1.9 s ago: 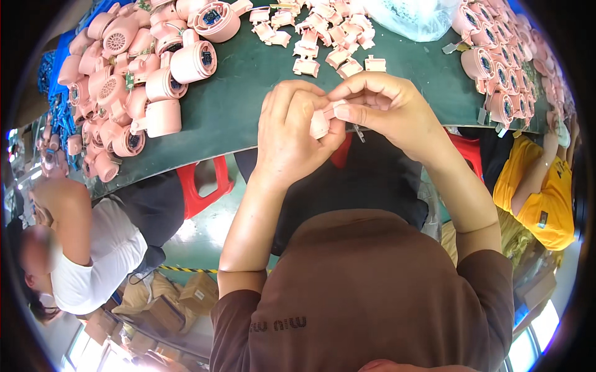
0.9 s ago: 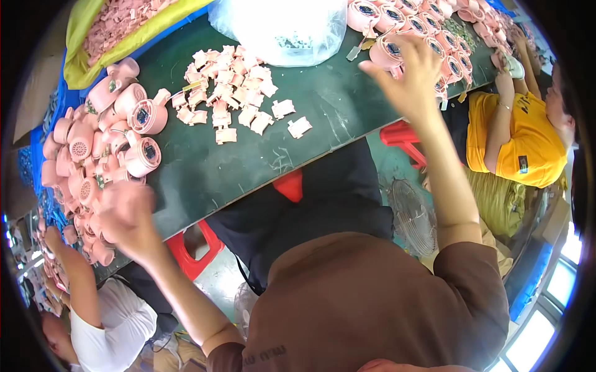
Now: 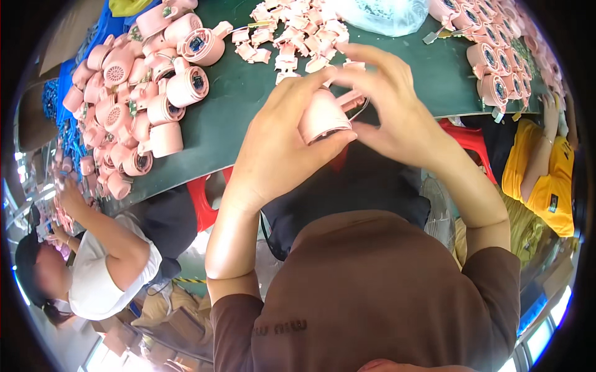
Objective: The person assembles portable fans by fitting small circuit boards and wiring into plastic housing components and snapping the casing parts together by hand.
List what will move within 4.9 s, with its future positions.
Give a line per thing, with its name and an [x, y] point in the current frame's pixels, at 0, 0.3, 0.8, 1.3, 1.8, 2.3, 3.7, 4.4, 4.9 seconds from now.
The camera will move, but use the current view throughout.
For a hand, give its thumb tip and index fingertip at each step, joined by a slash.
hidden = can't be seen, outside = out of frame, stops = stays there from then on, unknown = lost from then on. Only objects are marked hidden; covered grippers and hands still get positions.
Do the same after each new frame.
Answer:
pink fan housing with wired circuit board: [324, 116] [295, 124] [291, 127] [299, 132] [329, 145] [304, 128] [310, 132] [317, 130] [312, 133]
small pink casing clip: [367, 89] [367, 89] [367, 89] [357, 97] [347, 106] [338, 111] [318, 121] [327, 117] [322, 122]
left hand: [342, 136]/[332, 72] [311, 133]/[306, 98] [306, 122]/[301, 106] [307, 120]/[304, 113] [336, 129]/[339, 121] [309, 113]/[305, 99] [321, 126]/[316, 110] [325, 123]/[322, 107] [325, 128]/[318, 111]
right hand: [352, 111]/[334, 74] [343, 120]/[337, 110] [323, 112]/[320, 105] [343, 111]/[339, 105] [351, 115]/[342, 97] [346, 123]/[332, 96] [339, 125]/[330, 114] [393, 1]/[395, 1] [334, 117]/[326, 114]

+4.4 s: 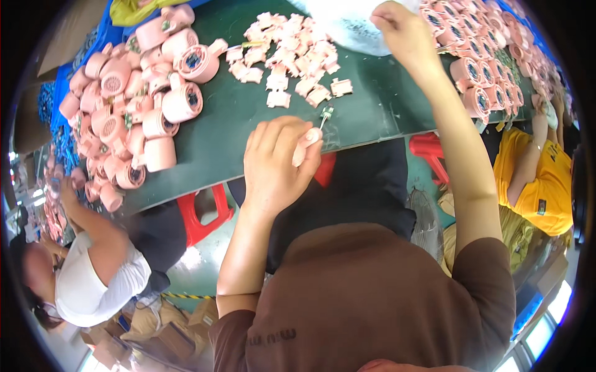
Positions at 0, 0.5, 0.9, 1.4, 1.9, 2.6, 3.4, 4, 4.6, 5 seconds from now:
pink fan housing with wired circuit board: [304, 149] [303, 152] [296, 153] [265, 156] hidden hidden hidden hidden hidden hidden
pink fan housing with wired circuit board: [477, 100] [477, 100] [477, 100] [477, 100] [472, 98] [308, 146] [299, 151] [299, 152] [293, 149] [294, 143]
small pink casing clip: [313, 136] [308, 141] [304, 138] [270, 144] hidden hidden hidden hidden hidden hidden
small pink casing clip: [342, 87] [342, 87] [342, 87] [342, 87] [342, 87] [342, 87] [342, 87] [335, 91] [333, 110] [308, 132]
left hand: [312, 142]/[308, 126] [311, 146]/[305, 130] [308, 144]/[301, 133] [277, 167]/[263, 138] [74, 141]/[52, 154] [318, 160]/[313, 122] [301, 140]/[301, 127] [308, 138]/[304, 134] [298, 133]/[295, 123] [294, 136]/[298, 120]
right hand: [379, 21]/[381, 20] [320, 136]/[312, 133] [315, 132]/[307, 129] [333, 144]/[324, 131] [462, 102]/[481, 87] [344, 127]/[317, 116] [324, 137]/[323, 131] [343, 92]/[335, 78] [335, 124]/[324, 94] [310, 143]/[302, 120]

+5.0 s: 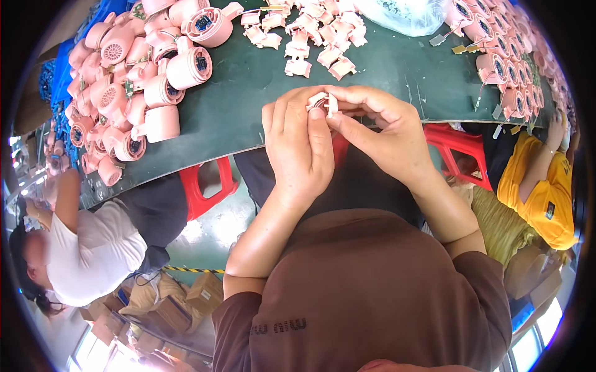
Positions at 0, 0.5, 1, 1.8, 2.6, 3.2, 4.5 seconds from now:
pink fan housing with wired circuit board: [318, 115] [318, 115] [333, 125] [336, 129] [322, 133] [324, 134] hidden
small pink casing clip: [332, 105] [325, 105] [333, 117] [339, 115] [331, 123] [329, 121] hidden
left hand: [317, 108]/[322, 91] [321, 116]/[321, 93] [333, 120]/[331, 107] [339, 122]/[332, 109] [332, 127]/[329, 114] [332, 127]/[327, 114] [60, 109]/[41, 122]
right hand: [334, 118]/[327, 92] [326, 123]/[328, 96] [382, 59]/[377, 55] [379, 6]/[387, 7] [352, 118]/[343, 114] [338, 117]/[330, 111] [490, 59]/[491, 51]

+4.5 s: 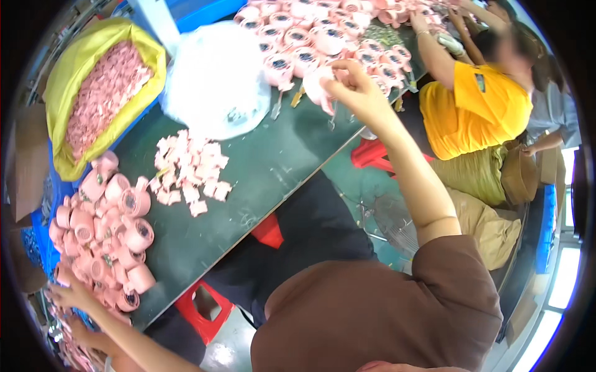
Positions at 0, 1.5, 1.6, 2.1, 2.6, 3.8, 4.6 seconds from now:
pink fan housing with wired circuit board: [319, 86] [222, 248] [221, 251] [221, 254] [235, 252] [214, 248] [218, 240]
small pink casing clip: [222, 191] [222, 191] [222, 191] [236, 182] [238, 214] [234, 224] [222, 227]
left hand: [58, 291]/[48, 303] [227, 238]/[218, 234] [228, 239]/[220, 236] [222, 241]/[217, 239] [231, 233]/[230, 226] [215, 237]/[208, 230] [224, 235]/[215, 224]
right hand: [308, 86]/[313, 72] [231, 231]/[227, 227] [233, 232]/[229, 230] [236, 185]/[221, 172] [245, 219]/[216, 219] [241, 233]/[218, 217] [229, 241]/[214, 224]

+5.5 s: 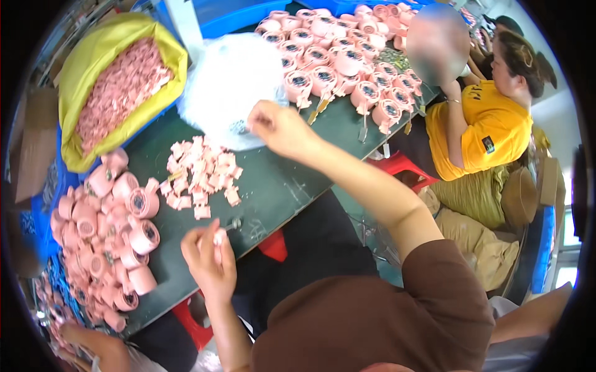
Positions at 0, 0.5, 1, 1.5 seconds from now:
pink fan housing with wired circuit board: [219, 246] [225, 228] [236, 257] [236, 254]
small pink casing clip: [221, 236] [226, 217] [236, 246] [234, 245]
left hand: [223, 241]/[215, 225] [230, 221]/[219, 217] [243, 248]/[232, 242] [243, 245]/[230, 240]
right hand: [249, 131]/[250, 127] [246, 162]/[240, 160] [249, 241]/[238, 240] [237, 238]/[234, 235]

